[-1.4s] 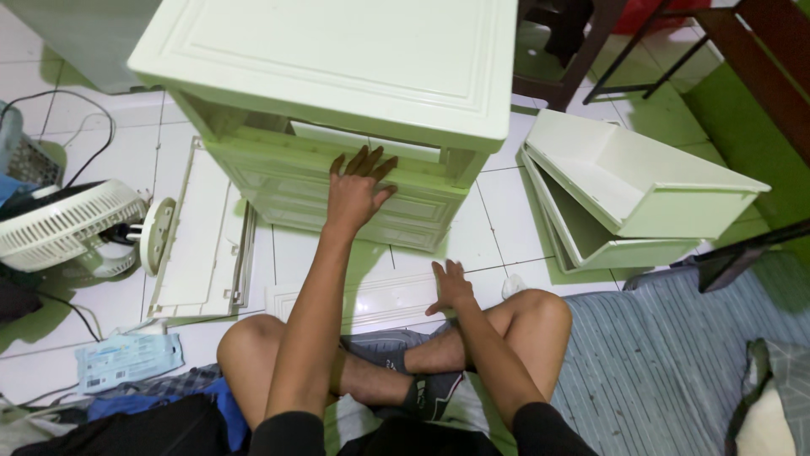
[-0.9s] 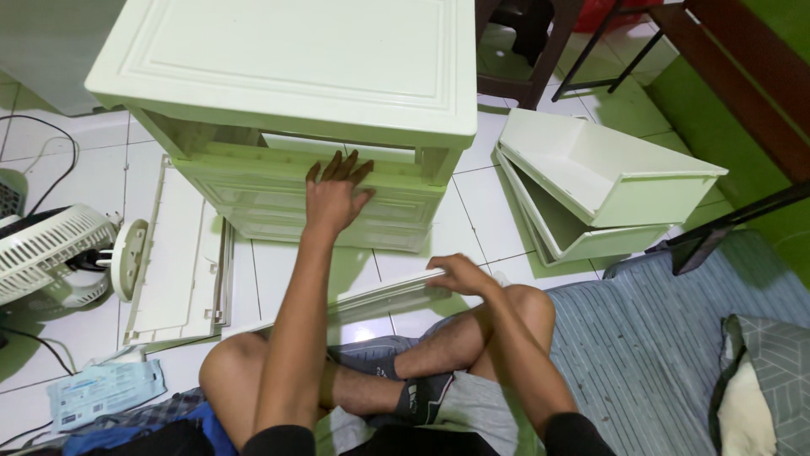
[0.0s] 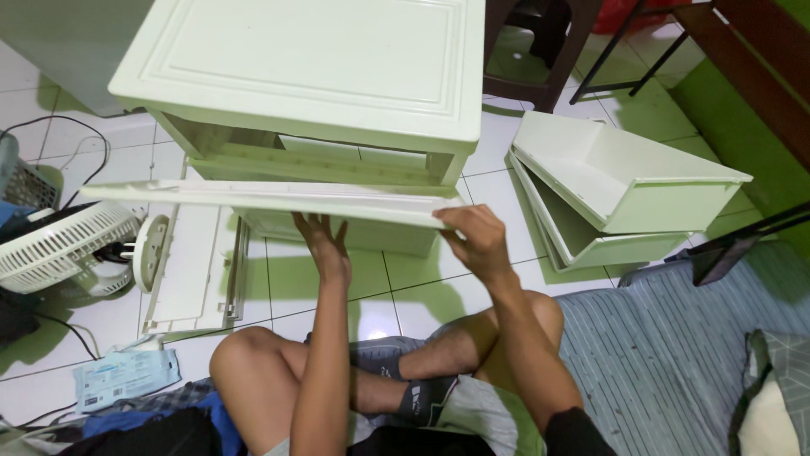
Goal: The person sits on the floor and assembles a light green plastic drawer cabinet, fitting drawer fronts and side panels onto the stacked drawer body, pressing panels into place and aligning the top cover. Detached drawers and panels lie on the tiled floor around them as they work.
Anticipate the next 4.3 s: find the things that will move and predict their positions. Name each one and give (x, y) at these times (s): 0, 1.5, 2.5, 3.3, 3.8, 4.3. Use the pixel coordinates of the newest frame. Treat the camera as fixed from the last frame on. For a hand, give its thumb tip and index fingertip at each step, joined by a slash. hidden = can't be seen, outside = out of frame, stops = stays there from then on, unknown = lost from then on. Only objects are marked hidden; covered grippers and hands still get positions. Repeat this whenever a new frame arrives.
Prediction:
light green embossed plastic panel: (272, 200) (326, 157) (336, 151) (336, 151) (307, 165) (299, 207)
left hand: (309, 214)/(290, 205) (163, 120)/(162, 103) (184, 123)/(154, 107) (200, 124)/(159, 109) (165, 131)/(122, 122) (103, 124)/(28, 101)
right hand: (440, 226)/(440, 216) (497, 140)/(487, 123) (503, 129)/(493, 113) (524, 137)/(522, 109) (500, 149)/(501, 119) (421, 231)/(450, 191)

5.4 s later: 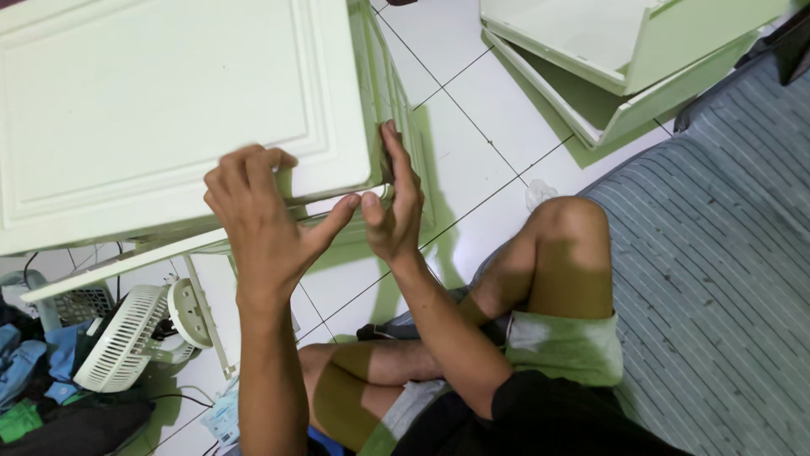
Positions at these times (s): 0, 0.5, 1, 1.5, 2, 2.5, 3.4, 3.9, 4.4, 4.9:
light green plastic drawer cabinet: (202, 133) (262, 101) (272, 93) (273, 90) (265, 90) (264, 83) (256, 45) (253, 51) (246, 59) (245, 76)
light green embossed plastic panel: (221, 241) (237, 218) (214, 209) (218, 208) (224, 206) (217, 201) (263, 201) (251, 200) (256, 200) (211, 197)
left hand: (356, 196)/(281, 154) (325, 192)/(274, 114) (313, 185)/(263, 110) (309, 187)/(258, 110) (311, 184)/(260, 107) (317, 182)/(268, 103) (322, 209)/(347, 168) (331, 178)/(350, 128) (321, 182)/(336, 130) (323, 170)/(275, 121)
right hand: (370, 191)/(400, 129) (381, 213)/(395, 166) (366, 197)/(386, 190) (364, 196)/(384, 172) (333, 194)/(348, 161) (320, 179)/(338, 165) (322, 206)/(343, 177) (312, 177)/(327, 152) (314, 173)/(340, 154) (368, 162)/(349, 147)

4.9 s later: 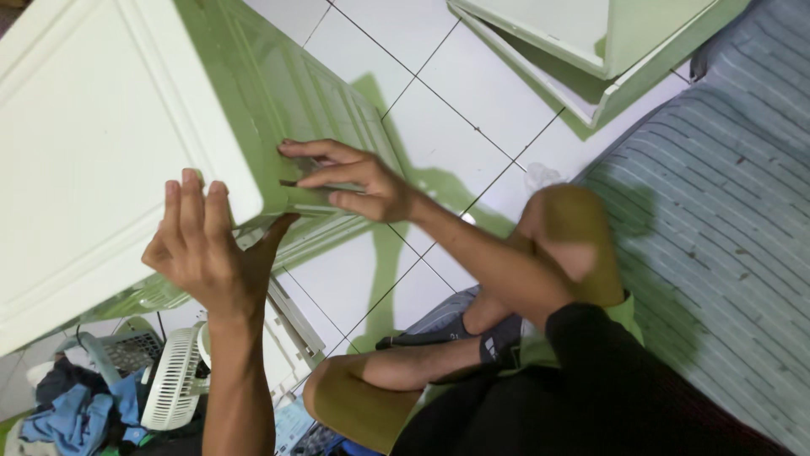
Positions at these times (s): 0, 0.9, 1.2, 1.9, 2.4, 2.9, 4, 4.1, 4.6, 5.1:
light green plastic drawer cabinet: (177, 146) (130, 212) (130, 212) (130, 212) (130, 212) (130, 212) (130, 212) (130, 212) (191, 253) (231, 306)
light green embossed plastic panel: (171, 285) (216, 245) (245, 211) (212, 213) (218, 210) (206, 206) (227, 178) (236, 185) (279, 244) (241, 250)
left hand: (288, 216)/(215, 191) (314, 195)/(227, 172) (62, 330)/(45, 338) (35, 305)/(33, 287) (58, 303)/(57, 288) (47, 297)/(46, 282) (68, 292)/(114, 268) (83, 298)/(131, 273) (151, 355)/(182, 317) (111, 346)/(162, 337)
right hand: (330, 199)/(304, 191) (350, 189)/(351, 163) (357, 167)/(366, 142) (358, 143)/(369, 105) (378, 132)/(383, 110) (358, 132)/(369, 111) (364, 39)/(404, 57) (375, 52)/(408, 62) (448, 113)/(453, 99) (439, 125)/(457, 122)

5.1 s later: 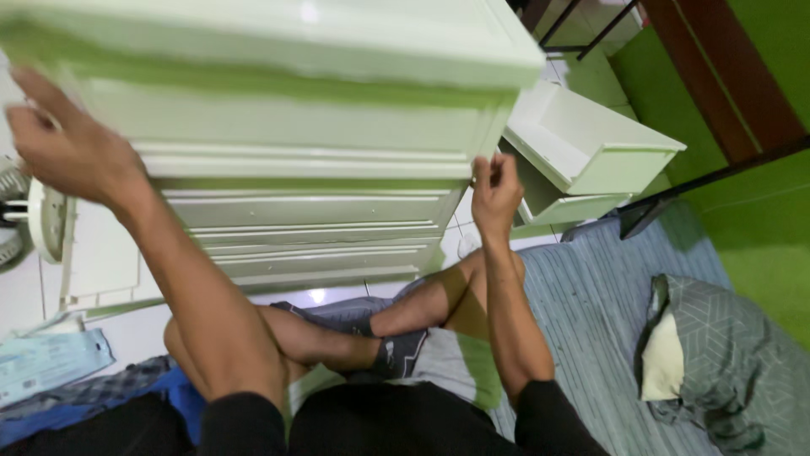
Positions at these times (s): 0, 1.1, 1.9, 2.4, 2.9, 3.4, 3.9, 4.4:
light green embossed plastic panel: (285, 124) (302, 72) (310, 76) (305, 81) (300, 84) (308, 89) (314, 98) (310, 85)
left hand: (24, 86)/(64, 133) (126, 77)/(87, 79) (201, 133)/(114, 82) (195, 149)/(92, 83) (190, 157)/(109, 105) (206, 154)/(126, 119) (215, 167)/(140, 136) (212, 161)/(142, 122)
right hand: (480, 160)/(484, 168) (484, 104)/(487, 118) (499, 120)/(502, 127) (477, 147)/(493, 123) (491, 151)/(495, 140) (503, 144)/(506, 143) (508, 148)/(518, 155) (506, 139)/(507, 125)

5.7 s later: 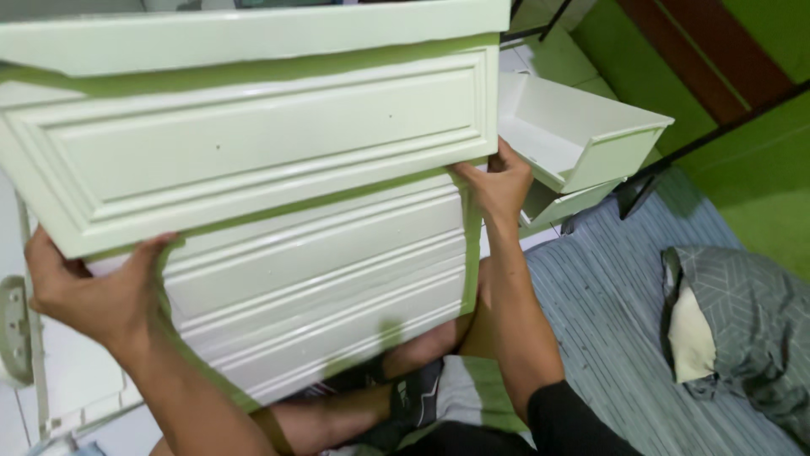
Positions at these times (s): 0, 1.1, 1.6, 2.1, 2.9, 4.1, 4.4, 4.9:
light green plastic drawer cabinet: (278, 203) (278, 219) (279, 220) (283, 211) (321, 207) (306, 199) (302, 203) (310, 207)
light green embossed plastic panel: (272, 137) (259, 134) (266, 137) (267, 143) (305, 150) (281, 132) (272, 132) (275, 146)
left hand: (178, 228)/(77, 212) (159, 236)/(79, 232) (169, 251)/(76, 245) (289, 153)/outside (355, 142)/(313, 28) (310, 63)/(258, 42) (322, 58)/(268, 36) (344, 131)/(299, 23)
right hand: (452, 162)/(475, 129) (437, 144)/(434, 103) (449, 150)/(450, 132) (449, 162)/(456, 143) (448, 174)/(471, 134) (448, 125)/(438, 114) (458, 119)/(442, 107) (430, 132)/(437, 112)

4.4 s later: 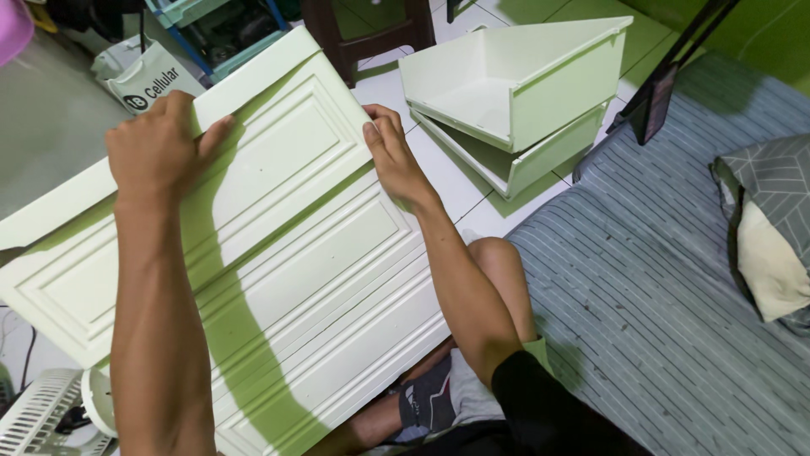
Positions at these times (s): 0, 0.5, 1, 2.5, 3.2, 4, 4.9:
light green plastic drawer cabinet: (253, 253) (261, 254) (258, 261) (238, 262) (239, 263) (245, 270) (240, 279)
light green embossed plastic panel: (202, 205) (208, 216) (201, 218) (197, 222) (197, 217) (207, 220) (198, 242)
left hand: (226, 124)/(176, 126) (264, 180)/(187, 107) (251, 139)/(185, 102) (260, 134)/(186, 112) (254, 132)/(187, 121) (282, 167)/(193, 113) (288, 186)/(181, 124)
right hand: (368, 125)/(359, 117) (351, 146)/(362, 121) (368, 138)/(368, 118) (375, 124)/(373, 118) (363, 125)/(383, 131) (380, 164)/(388, 117) (391, 166)/(400, 132)

